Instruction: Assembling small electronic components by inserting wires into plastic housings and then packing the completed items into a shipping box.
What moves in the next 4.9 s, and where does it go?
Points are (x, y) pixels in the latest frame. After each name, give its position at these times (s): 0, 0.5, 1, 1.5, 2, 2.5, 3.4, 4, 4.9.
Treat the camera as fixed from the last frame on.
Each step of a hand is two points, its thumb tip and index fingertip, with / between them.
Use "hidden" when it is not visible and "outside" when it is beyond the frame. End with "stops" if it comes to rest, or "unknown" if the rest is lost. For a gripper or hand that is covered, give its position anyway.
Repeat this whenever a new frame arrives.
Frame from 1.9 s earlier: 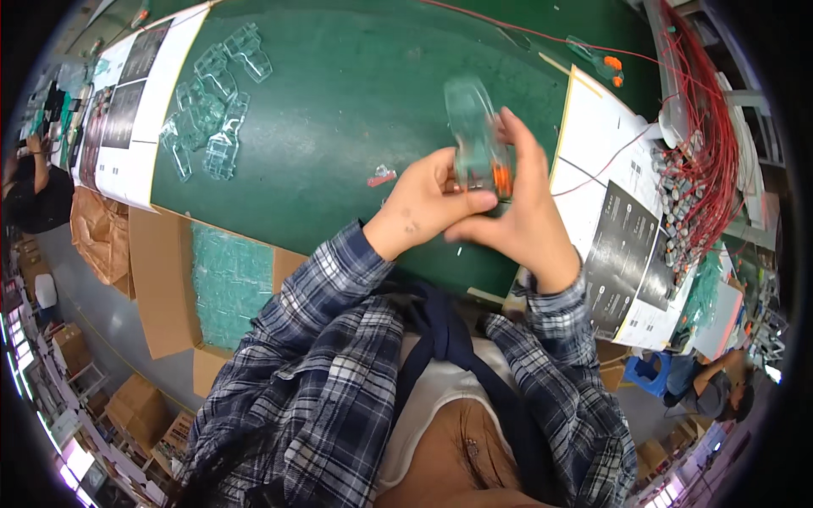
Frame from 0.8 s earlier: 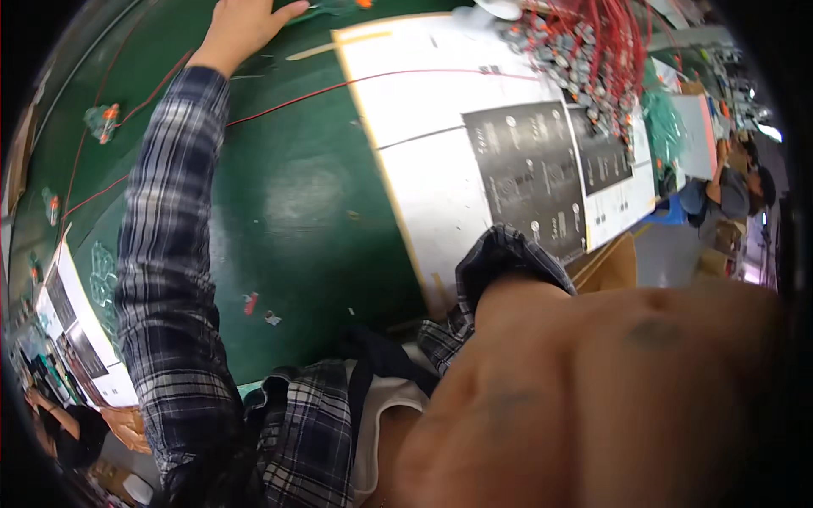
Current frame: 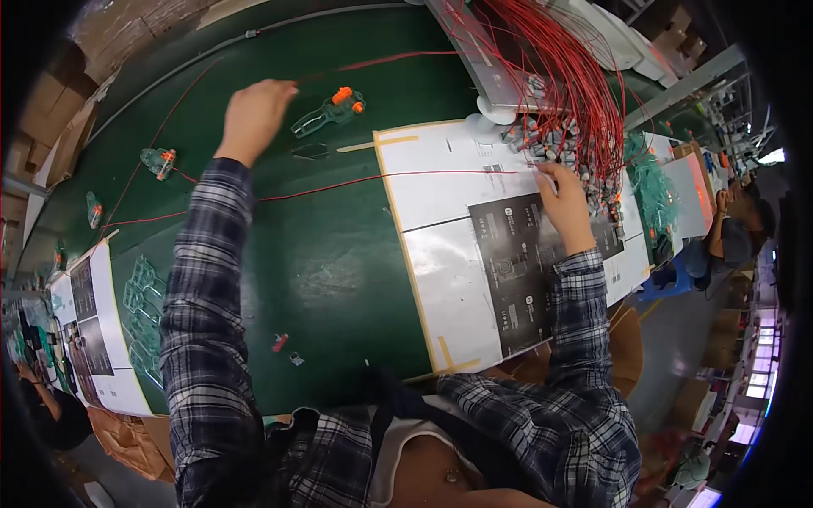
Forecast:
clear green housing with orange gears: (330, 110) (331, 99) (309, 108) (358, 281) stops
green motor with red wire: hidden hidden hidden (414, 35) (414, 35) (414, 35) (441, 7) (379, 30) (381, 41)
left hand: (289, 92)/(285, 87) (342, 124)/(359, 109) (311, 125)/(311, 89) (367, 319)/(389, 288) (375, 323)/(387, 281) (418, 78)/(403, 43) (325, 2)/(332, 9) (357, 30)/(367, 35) (398, 57)/(385, 51)
right hand: (543, 178)/(543, 168) (564, 206)/(564, 197) (513, 143)/(516, 120) (296, 124)/(291, 115) (266, 182)/(236, 158) (448, 34)/(445, 26) (500, 27)/(496, 27) (416, 19)/(417, 19) (396, 33)/(398, 35)

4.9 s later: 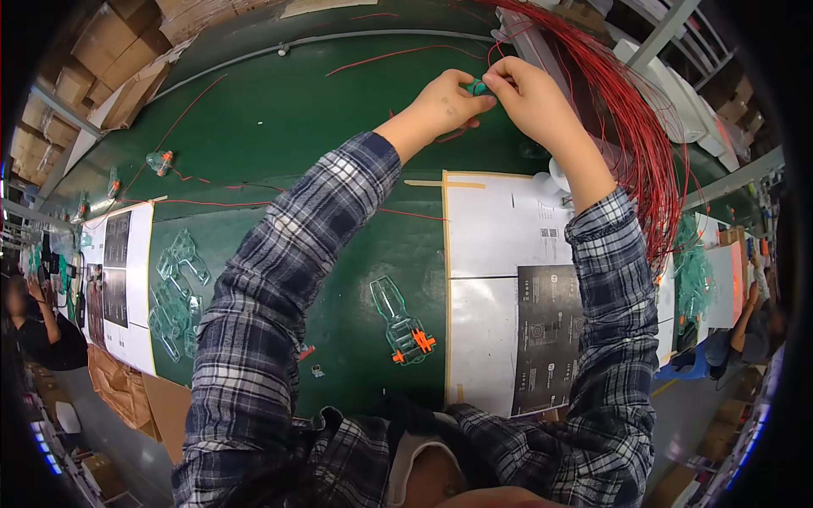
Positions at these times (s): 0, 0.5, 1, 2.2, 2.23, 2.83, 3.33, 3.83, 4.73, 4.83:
clear green housing with orange gears: (401, 321) (401, 321) (401, 321) (401, 321) (401, 321) (401, 321) (399, 312) (376, 310) (366, 317) (366, 317)
green motor with red wire: (478, 88) (472, 85) (479, 121) (408, 70) (413, 70) hidden hidden hidden hidden hidden
grey motor with red wire: (282, 52) (282, 52) (282, 52) (282, 52) (282, 52) (343, 104) (375, 134) (354, 139) (347, 130) (331, 119)
left hand: (489, 104)/(476, 93) (471, 95)/(465, 79) (471, 109)/(478, 104) (318, 64)/(316, 64) (318, 49)/(317, 51) (435, 419)/(471, 409) (424, 349)/(438, 325) (388, 353)/(400, 325) (335, 120)/(340, 124) (323, 114)/(324, 116)
right hand: (492, 81)/(493, 82) (491, 93)/(495, 102) (496, 94)/(501, 110) (481, 301)/(475, 284) (483, 301)/(477, 285) (603, 154)/(547, 130) (664, 337)/(659, 334) (367, 165)/(372, 160) (343, 114)/(341, 111) (342, 114)/(342, 109)

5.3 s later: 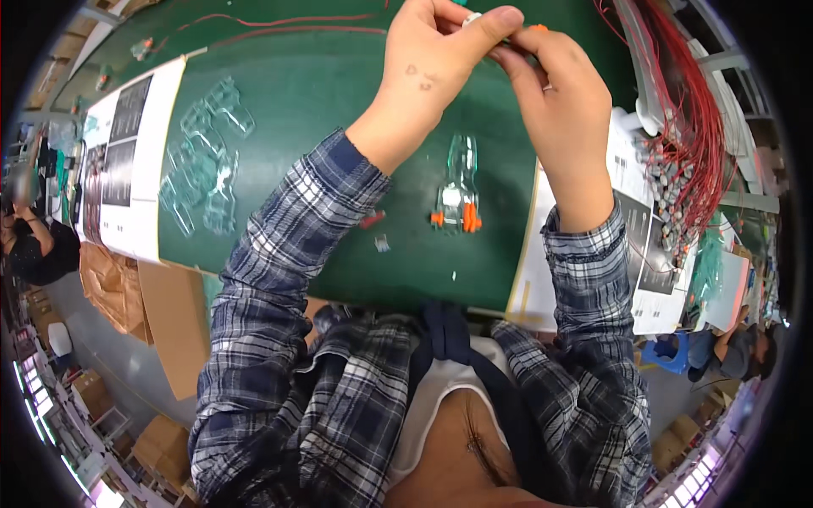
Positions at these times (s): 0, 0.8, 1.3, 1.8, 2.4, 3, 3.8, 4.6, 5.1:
clear green housing with orange gears: (457, 188) (459, 185) (461, 177) (459, 177) (455, 173) (456, 170) (469, 161) (464, 171) (452, 175)
grey motor with red wire: (473, 20) (459, 188) (466, 178) (471, 178) (464, 172) (469, 170) hidden hidden hidden
clear green plastic cover: hidden hidden hidden hidden hidden hidden hidden (476, 80) (513, 130)
left hand: (490, 21)/(476, 24) (440, 235)/(447, 213) (443, 224)/(459, 200) (450, 228)/(462, 202) (447, 225)/(459, 199) (449, 219)/(458, 197) (477, 206)/(469, 195) (470, 221)/(469, 202) (461, 223)/(455, 168)
right hand: (491, 60)/(492, 32) (464, 188)/(467, 185) (468, 240)/(470, 236) (480, 218)/(484, 216) (488, 234)/(489, 229) (471, 228)/(470, 222) (467, 208)/(456, 192) (492, 99)/(454, 82) (500, 166)/(514, 119)

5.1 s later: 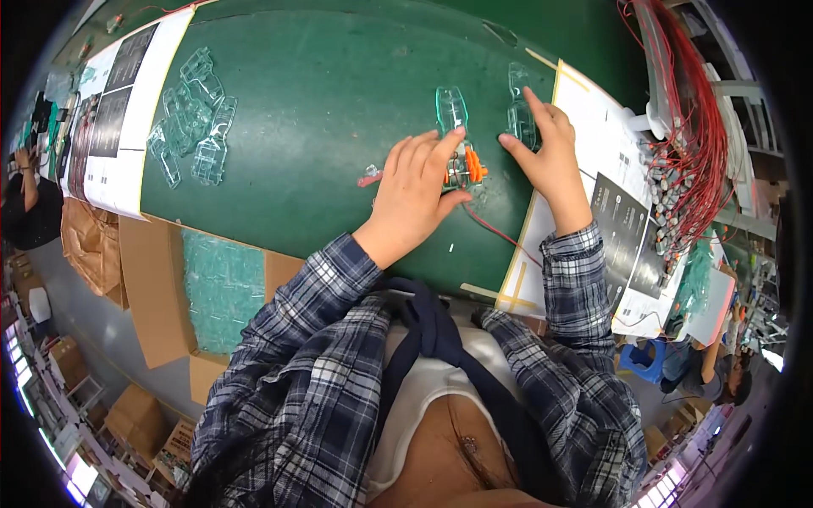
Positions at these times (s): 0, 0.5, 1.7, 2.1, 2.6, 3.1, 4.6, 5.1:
clear green housing with orange gears: (457, 142) (460, 148) outside outside outside outside hidden hidden
clear green housing with orange gears: outside outside outside outside outside (484, 155) (467, 172) (468, 172)
grey motor with red wire: hidden hidden hidden hidden hidden (639, 173) (466, 174) (457, 178)
clear green plastic cover: (521, 109) (459, 139) outside outside outside outside hidden hidden
left hand: (461, 193)/(462, 133) (458, 193)/(437, 115) outside outside (375, 18)/outside (443, 210)/(479, 188) (439, 212)/(451, 181) (442, 217)/(453, 194)
right hand: (505, 141)/(524, 97) (459, 190)/(484, 139) (589, 177)/(585, 152) (634, 215)/(639, 199) (667, 195)/(667, 188) (632, 180)/(638, 171) (487, 177)/(482, 161) (481, 182)/(483, 177)

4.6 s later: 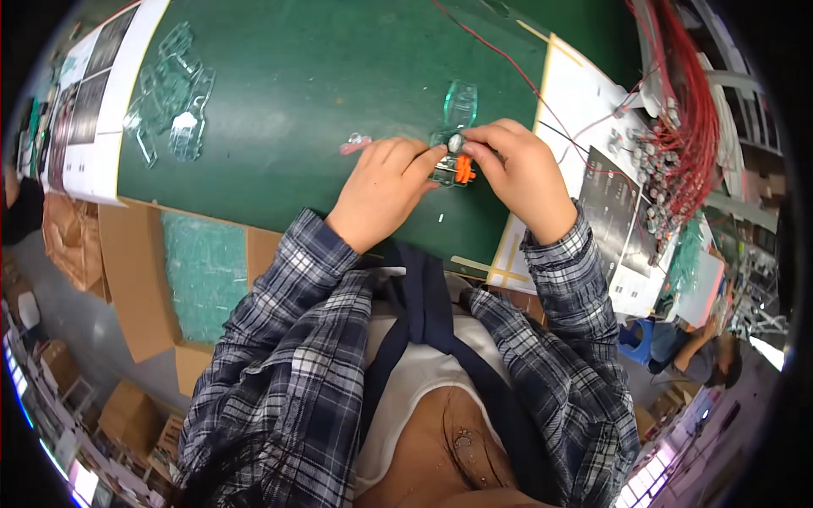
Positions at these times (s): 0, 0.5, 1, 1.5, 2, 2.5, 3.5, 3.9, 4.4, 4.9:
clear green housing with orange gears: (457, 137) (460, 138) (461, 134) (457, 129) (462, 130) (459, 131) (453, 132) (453, 137) (451, 118) outside
clear green plastic cover: (192, 117) (192, 117) (192, 117) (192, 117) (192, 117) (192, 117) (480, 44) (452, 125) (450, 109) outside
left hand: (426, 184)/(439, 150) (429, 188)/(441, 164) (437, 182)/(456, 159) (440, 179)/(459, 154) (449, 181)/(463, 156) (453, 163)/(456, 142) (455, 192)/(462, 155) (447, 188)/(444, 122) (457, 185)/(448, 117) (459, 30)/(458, 11)
right hand: (477, 145)/(471, 129) (470, 151)/(472, 146) (463, 208)/(466, 207) (469, 179)/(472, 175) (475, 190)/(480, 181) (324, 136)/(303, 121) (468, 76)/(483, 28) (451, 178)/(470, 125) (446, 161)/(467, 115) (470, 67)/(464, 38)

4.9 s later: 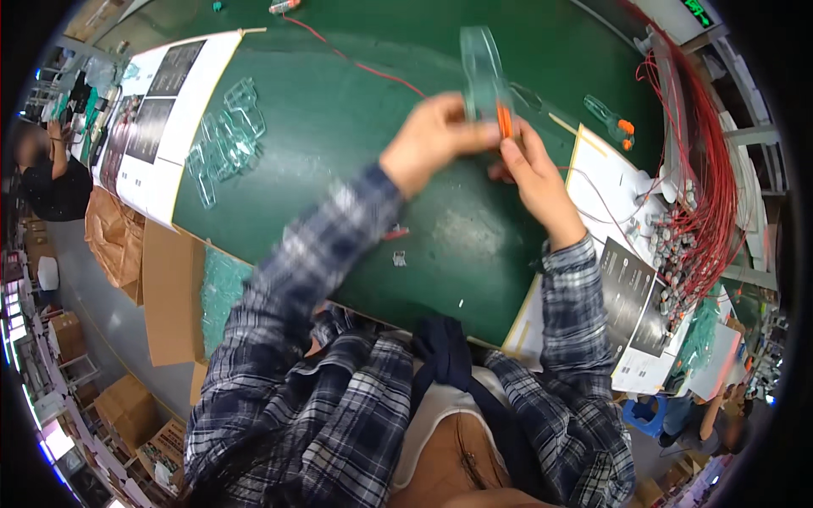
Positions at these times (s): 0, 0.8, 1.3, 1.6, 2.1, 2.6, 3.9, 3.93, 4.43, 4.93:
clear green housing with orange gears: (488, 91) (382, 1) (382, 1) hidden hidden hidden hidden hidden hidden hidden
clear green housing with orange gears: (610, 122) (598, 111) (487, 236) (459, 236) (458, 234) (465, 225) (476, 207) (477, 206) (475, 193) (473, 180)
grey motor with red wire: hidden (630, 179) (691, 271) (500, 220) (446, 244) (469, 231) hidden hidden hidden hidden
clear green plastic cover: (485, 84) outside outside hidden hidden hidden hidden hidden hidden hidden
clear green plastic cover: hidden hidden hidden hidden hidden hidden hidden hidden (250, 146) (292, 156)
left hand: (493, 131)/(495, 108) (574, 103)/(580, 85) (442, 188)/(481, 180) (444, 236)/(459, 213) (441, 279)/(444, 253) (446, 264)/(464, 243) (476, 250)/(475, 243) (480, 250)/(481, 241) (491, 256)/(496, 242) (477, 259)/(488, 224)
right hand: (501, 163)/(499, 132) (633, 187)/(638, 175) (686, 284)/(704, 246) (498, 236)/(497, 209) (462, 245)/(454, 233) (479, 278)/(484, 274) (487, 277)/(480, 264) (488, 271)/(480, 254) (276, 154)/(270, 147) (325, 183)/(303, 148)

